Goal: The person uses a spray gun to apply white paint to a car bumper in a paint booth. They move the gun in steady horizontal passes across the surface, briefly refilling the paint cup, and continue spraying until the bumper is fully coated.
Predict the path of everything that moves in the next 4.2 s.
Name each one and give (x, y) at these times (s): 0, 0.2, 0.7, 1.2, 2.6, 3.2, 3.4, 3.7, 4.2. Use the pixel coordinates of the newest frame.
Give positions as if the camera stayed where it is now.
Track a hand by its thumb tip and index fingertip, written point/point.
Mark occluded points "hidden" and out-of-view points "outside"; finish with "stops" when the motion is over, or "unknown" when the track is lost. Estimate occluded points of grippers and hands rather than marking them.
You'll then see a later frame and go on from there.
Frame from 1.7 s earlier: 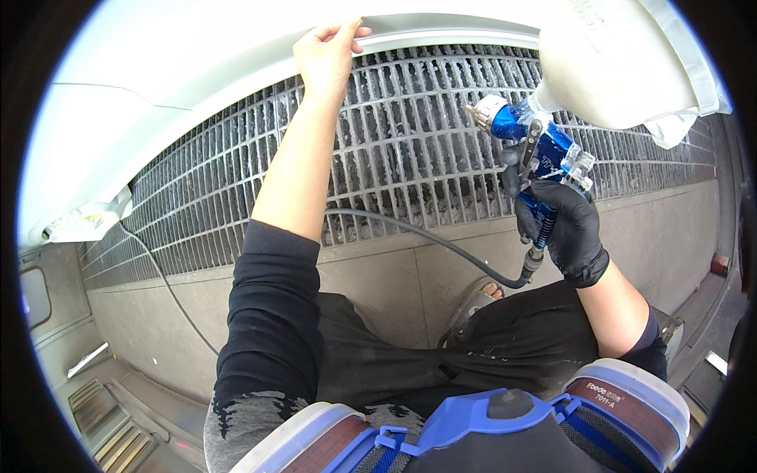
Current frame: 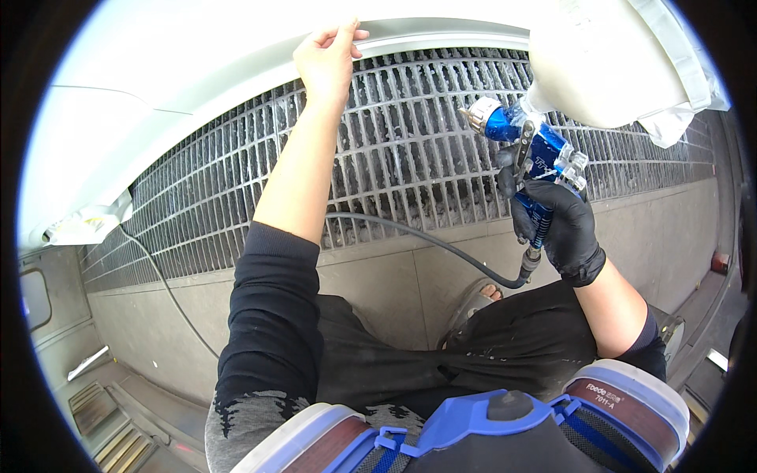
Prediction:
left hand: (355, 22)/(358, 32) (353, 21)/(358, 28) (353, 19)/(358, 26) (352, 19)/(357, 25) (347, 8)/(356, 29) (369, 38)/(366, 57) (370, 22)/(371, 42) (340, 20)/(350, 36) (355, 21)/(352, 32)

